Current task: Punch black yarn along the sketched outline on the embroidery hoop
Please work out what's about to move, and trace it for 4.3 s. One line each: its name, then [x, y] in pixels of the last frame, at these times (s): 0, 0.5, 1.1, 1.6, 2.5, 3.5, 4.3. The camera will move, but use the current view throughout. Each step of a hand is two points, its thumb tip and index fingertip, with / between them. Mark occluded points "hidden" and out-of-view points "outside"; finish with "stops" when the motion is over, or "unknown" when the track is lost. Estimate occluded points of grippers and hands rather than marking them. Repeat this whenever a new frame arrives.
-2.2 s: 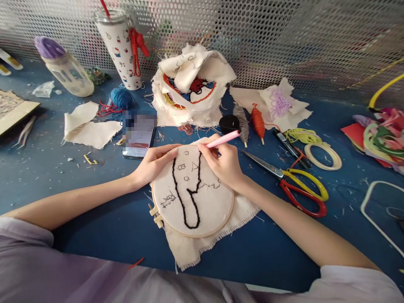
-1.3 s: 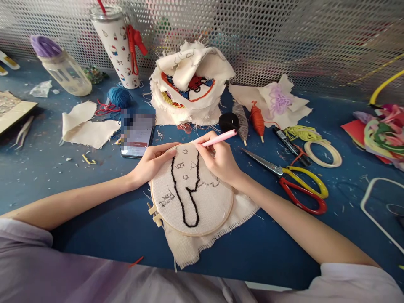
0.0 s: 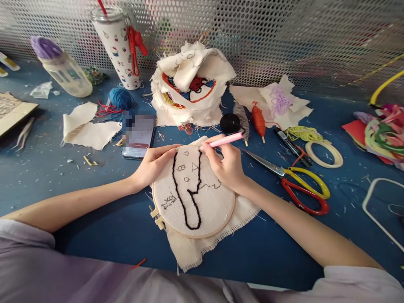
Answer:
pink punch needle: [225, 141] [243, 136] [239, 133] [232, 137] [215, 137] [189, 128] [192, 128]
left hand: [177, 149]/[186, 145] [178, 149]/[186, 146] [179, 149]/[187, 145] [178, 149]/[186, 145] [189, 153]/[194, 132] [194, 135]/[193, 136] [195, 137]/[195, 136]
right hand: [205, 145]/[203, 148] [218, 138]/[217, 142] [215, 137]/[216, 142] [208, 141]/[209, 145] [195, 146]/[198, 146] [204, 159]/[198, 156] [197, 162]/[189, 158]

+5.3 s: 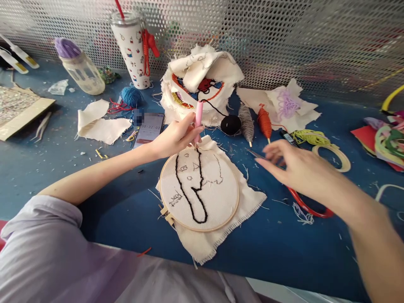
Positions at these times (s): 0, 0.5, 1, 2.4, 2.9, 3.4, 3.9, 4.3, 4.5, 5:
pink punch needle: [198, 120] [199, 120] [197, 119] [197, 118] [196, 117] [197, 117] [202, 128] [209, 127] [212, 124] [215, 123]
scissors with red and yellow handles: [290, 178] [289, 177] [286, 171] [244, 160] [261, 157] [253, 156] [256, 153] stops
left hand: [202, 129]/[199, 132] [202, 129]/[200, 132] [202, 128]/[199, 132] [200, 126]/[199, 130] [202, 123]/[198, 129] [205, 123]/[201, 129] [211, 137]/[201, 140] [203, 135]/[197, 147] [198, 145]/[198, 147] [195, 144]/[196, 144]
right hand: [259, 163]/[264, 158] [294, 187]/[296, 179] [270, 175]/[270, 170] [249, 166]/[249, 153] [264, 165]/[270, 156] [242, 151]/[252, 151] [204, 120]/[201, 130] [213, 112]/[212, 127] stops

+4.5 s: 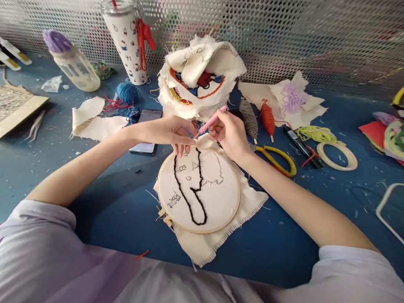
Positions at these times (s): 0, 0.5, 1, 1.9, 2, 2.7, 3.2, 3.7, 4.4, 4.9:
wooden embroidery hoop with white fabric: [199, 189] [199, 189] [199, 187] [199, 205] [200, 205] [206, 194] [194, 181] [208, 180] [201, 166] [200, 165]
pink punch needle: [211, 121] [215, 120] [236, 106] [232, 112] [235, 114] [236, 131] [255, 122] [234, 135] [244, 146] [250, 150]
left hand: [197, 143]/[197, 146] [194, 142]/[195, 143] [195, 153]/[190, 143] [201, 156]/[190, 164] [198, 157]/[187, 163] [194, 157]/[185, 161] [177, 141]/[172, 153] [186, 159]/[178, 137] [179, 149]/[173, 155] [179, 149]/[174, 154]
right hand: [216, 106]/[214, 123] [215, 107]/[213, 122] [224, 98]/[226, 113] [222, 105]/[224, 120] [223, 109]/[224, 123] [219, 129]/[217, 133] [239, 115]/[238, 125] [216, 134]/[216, 136] [220, 141]/[222, 145] [224, 146]/[226, 149]

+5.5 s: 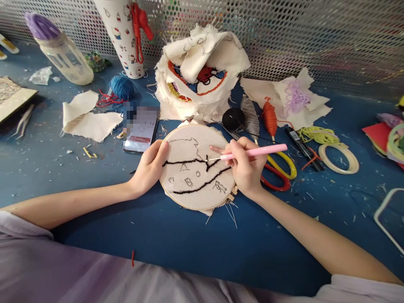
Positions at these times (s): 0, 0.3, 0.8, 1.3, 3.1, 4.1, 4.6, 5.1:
wooden embroidery hoop with white fabric: [197, 167] [197, 167] [196, 167] [197, 166] [204, 155] [198, 156] stops
pink punch needle: [254, 152] [251, 150] [247, 152] [243, 174] hidden hidden hidden hidden
left hand: [169, 141]/[163, 157] [168, 142]/[163, 157] [169, 141]/[165, 157] [166, 150]/[168, 156] [176, 152]/[172, 146] stops
right hand: [229, 142]/[228, 158] [229, 141]/[227, 158] [224, 142]/[225, 159] [206, 159]/[218, 173] [246, 118]/[255, 135] [205, 162]/[203, 161] [204, 164]/[201, 163] [203, 160]/[203, 165]

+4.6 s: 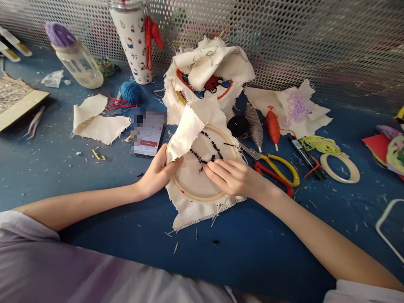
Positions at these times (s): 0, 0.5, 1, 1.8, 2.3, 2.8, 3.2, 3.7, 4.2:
wooden embroidery hoop with white fabric: [204, 162] [203, 161] [205, 163] [204, 163] [212, 160] [217, 171] [203, 177] [206, 185] [205, 181]
pink punch needle: hidden hidden hidden hidden hidden [233, 130] [233, 130] [223, 159] [217, 153]
left hand: [181, 156]/[178, 154] [181, 156]/[178, 154] [183, 156]/[177, 158] [183, 157]/[177, 156] [185, 160]/[181, 154] [176, 150]/[185, 139] [168, 151]/[182, 143] [165, 161]/[182, 155] [164, 160]/[179, 152]
right hand: [209, 170]/[206, 169] [209, 166]/[209, 170] [204, 168]/[207, 174] [226, 160]/[217, 169] [237, 136]/[243, 150] [238, 196]/[230, 192] [232, 175]/[232, 182] [231, 135]/[228, 142] [235, 125]/[230, 134]

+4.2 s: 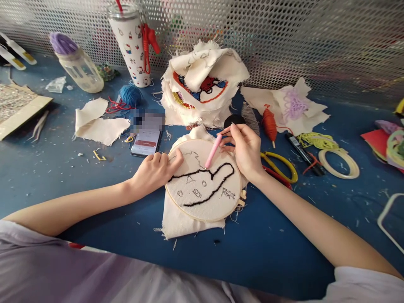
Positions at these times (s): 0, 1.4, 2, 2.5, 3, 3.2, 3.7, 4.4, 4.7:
wooden embroidery hoop with white fabric: [203, 179] [204, 172] [200, 170] [200, 169] [197, 169] stops
pink punch needle: [213, 151] [225, 154] [226, 158] [227, 159] [226, 168] [237, 167] [244, 164] [236, 157] [226, 160]
left hand: [163, 159]/[177, 152] [178, 157]/[179, 154] [174, 155]/[172, 154] [179, 161]/[172, 153] [181, 161]/[169, 155] stops
right hand: [231, 123]/[227, 132] [233, 139]/[239, 138] [237, 158]/[239, 180] [212, 158]/[214, 162] [206, 165]/[209, 165] [213, 163]/[218, 165] [219, 160]/[225, 165] [211, 157]/[217, 162] [202, 162]/[207, 164]

